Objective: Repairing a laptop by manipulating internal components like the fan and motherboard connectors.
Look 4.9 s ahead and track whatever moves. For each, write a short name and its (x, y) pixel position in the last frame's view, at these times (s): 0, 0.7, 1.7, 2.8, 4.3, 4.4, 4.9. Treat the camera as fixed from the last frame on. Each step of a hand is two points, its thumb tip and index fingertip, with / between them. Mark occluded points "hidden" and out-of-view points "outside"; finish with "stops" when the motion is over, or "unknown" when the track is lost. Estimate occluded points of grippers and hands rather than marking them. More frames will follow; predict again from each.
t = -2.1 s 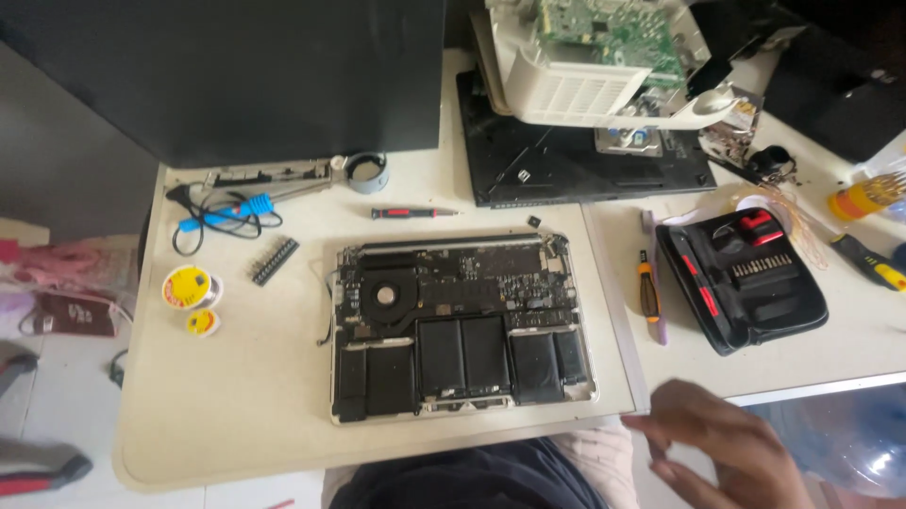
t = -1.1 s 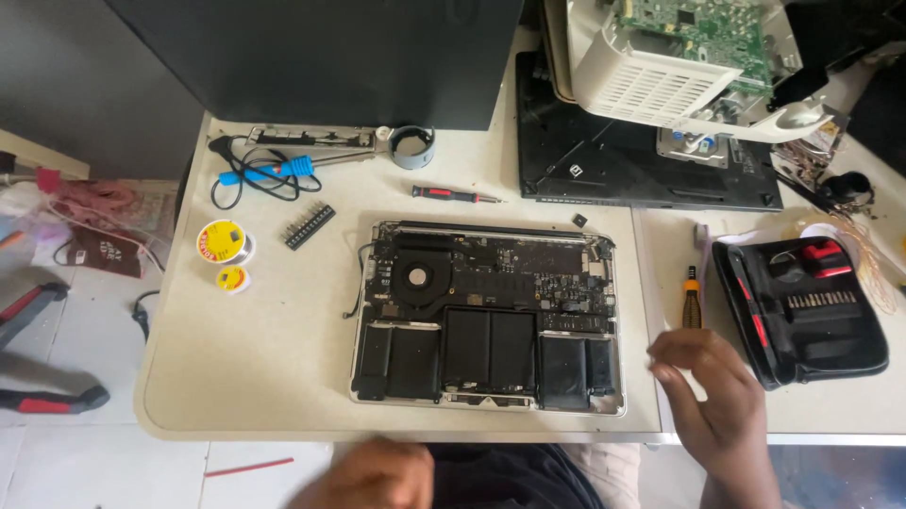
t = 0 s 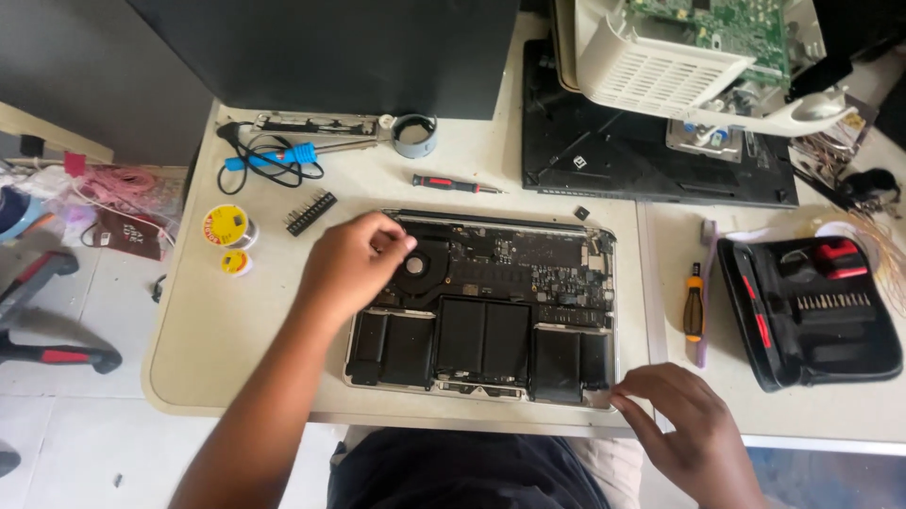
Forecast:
left hand: (406, 239)/(398, 241) (379, 243)/(391, 236) (406, 262)/(404, 225) (403, 258)/(403, 229) (402, 269)/(403, 251) (406, 275)/(406, 257) (387, 226)/(386, 202)
right hand: (617, 402)/(619, 395) (613, 380)/(617, 378) (616, 240)/(614, 231) (607, 243)/(612, 235) (601, 244)/(602, 240) (602, 242)/(603, 239) (602, 239)/(610, 235)

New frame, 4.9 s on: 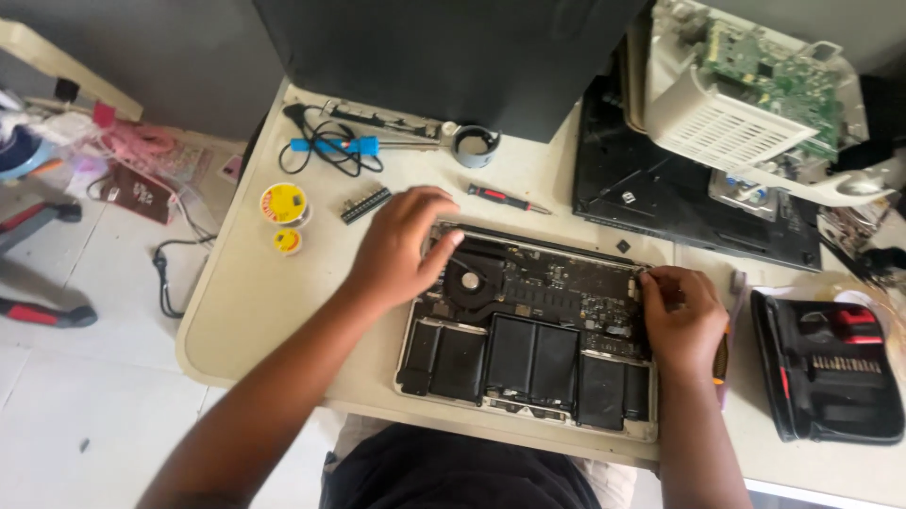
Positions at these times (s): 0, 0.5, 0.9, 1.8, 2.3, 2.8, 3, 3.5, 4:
grey ring-shaped holder: (474, 146) (476, 151) (460, 173) (414, 211) (422, 203) stops
left hand: (460, 232)/(462, 209) (477, 174)/(492, 153) (450, 195)/(455, 183) (411, 229)/(413, 203) (449, 255)/(433, 225) (449, 263)/(435, 226) (451, 264)/(433, 229) (451, 267)/(442, 231) (455, 263)/(449, 223)
right hand: (648, 275)/(657, 273) (639, 334)/(681, 304) (697, 405)/(711, 381) (842, 434)/(840, 425) (784, 396)/(806, 382) (778, 398)/(810, 388) (769, 416)/(822, 403) (691, 379)/(707, 355) (728, 398)/(717, 363)

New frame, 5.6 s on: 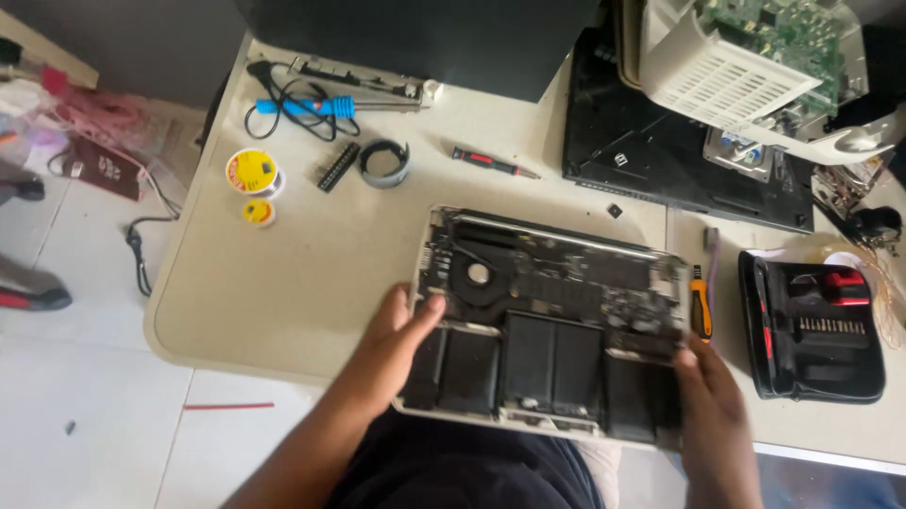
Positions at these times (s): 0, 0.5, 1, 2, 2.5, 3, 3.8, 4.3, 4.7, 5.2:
open laptop with exposed internals: (549, 325) (796, 442) (753, 430) (527, 300) stops
small yellow flux container: (258, 212) (258, 212) (258, 212) (258, 212) (258, 212) (258, 212) (235, 205) (239, 163) (248, 156) (247, 170)
left hand: (442, 300)/(431, 286) (625, 412)/(680, 444) (568, 401)/(599, 418) (439, 265)/(382, 295) (448, 254)/(387, 270) (385, 185)/(373, 163) (245, 214)/(225, 204) (243, 178)/(233, 163) (259, 185)/(241, 165) (296, 189)/(216, 135)

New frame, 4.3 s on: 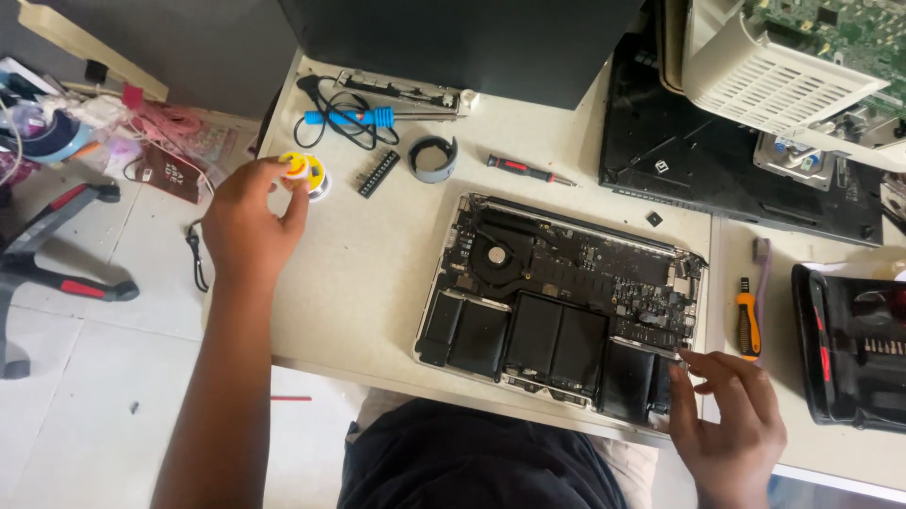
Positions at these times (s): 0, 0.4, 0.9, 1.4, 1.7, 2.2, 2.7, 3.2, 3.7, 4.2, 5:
small yellow flux container: (293, 167) (301, 161) (300, 173) (300, 173) (307, 182) (328, 193) (337, 195) stops
solder spool with yellow label: (310, 175) (310, 175) (310, 175) (306, 182) (312, 187) (330, 199) (339, 207) stops
left hand: (295, 181)/(288, 167) (309, 188)/(294, 169) (342, 191)/(274, 141) (325, 196)/(286, 144) (343, 199)/(296, 157) (342, 217)/(315, 167) (331, 228)/(327, 167) (358, 227)/(327, 167) (344, 211)/(337, 184) stops
right hand: (680, 365)/(686, 357) (678, 359)/(684, 352) (669, 362)/(676, 355) (666, 359)/(669, 356) (662, 358)/(667, 353) (647, 344)/(652, 340) (686, 333)/(693, 331) (698, 332)/(699, 328) (691, 331)/(693, 326) stops

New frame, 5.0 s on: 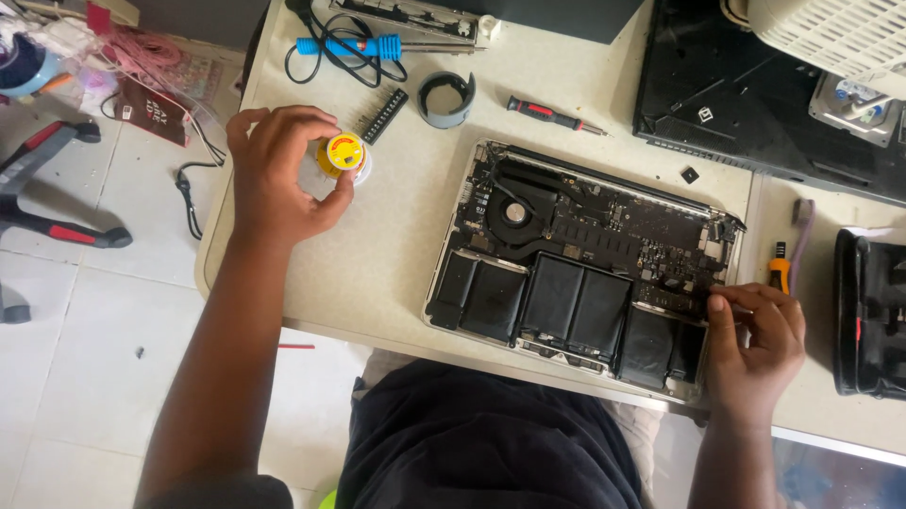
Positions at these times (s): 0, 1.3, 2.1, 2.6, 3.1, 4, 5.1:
small yellow flux container: (344, 151) (674, 396) (350, 146) (332, 147) (302, 130) (302, 130) hidden
solder spool with yellow label: (343, 161) (343, 161) (343, 161) (334, 154) (309, 142) (309, 142) hidden
left hand: (350, 169)/(337, 136) (661, 398)/(659, 352) (350, 159)/(337, 131) (346, 175)/(330, 123) (356, 151)/(319, 87) (428, 136)/(417, 97) (424, 136)/(423, 65)

